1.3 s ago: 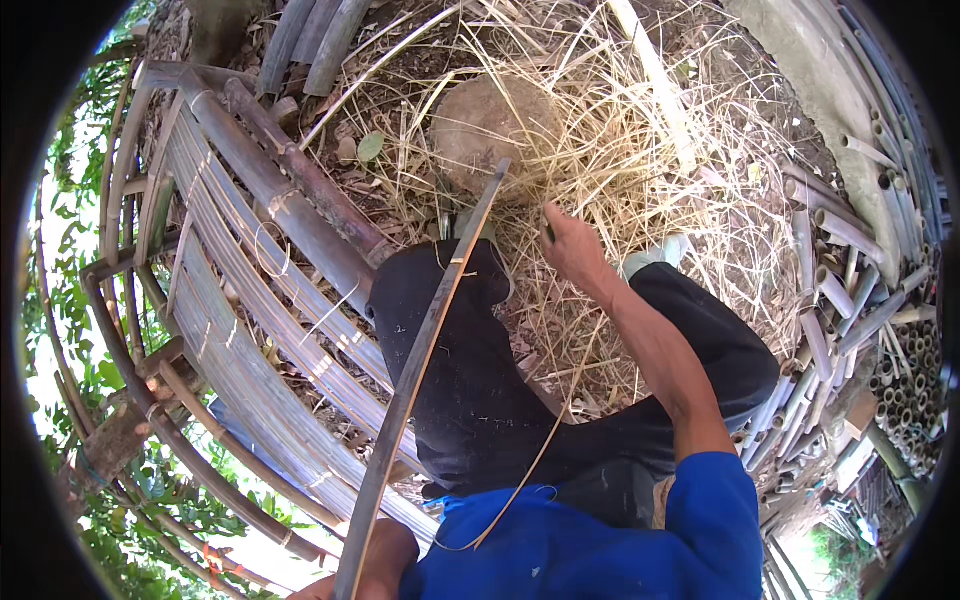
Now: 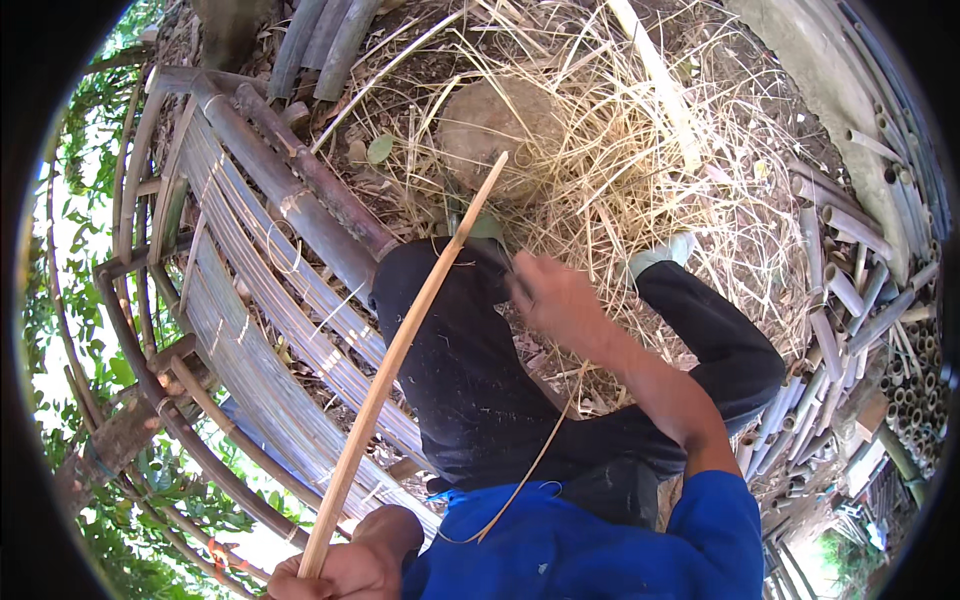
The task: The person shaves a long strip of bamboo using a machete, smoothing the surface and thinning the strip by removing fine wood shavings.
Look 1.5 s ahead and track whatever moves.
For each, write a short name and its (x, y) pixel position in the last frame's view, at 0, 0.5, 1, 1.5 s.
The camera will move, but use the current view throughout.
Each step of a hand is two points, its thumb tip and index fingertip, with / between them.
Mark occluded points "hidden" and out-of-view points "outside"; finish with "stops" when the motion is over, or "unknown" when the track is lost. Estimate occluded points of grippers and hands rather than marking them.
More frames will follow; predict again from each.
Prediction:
long bamboo strip: (389, 367) (386, 369) (286, 396) (200, 494)
machete: (497, 253) (481, 205) (556, 181) (471, 142)
left hand: outside outside outside (216, 426)/(196, 421)
right hand: (515, 281)/(525, 266) (533, 236)/(541, 233) (574, 239)/(591, 235) (466, 253)/(485, 241)

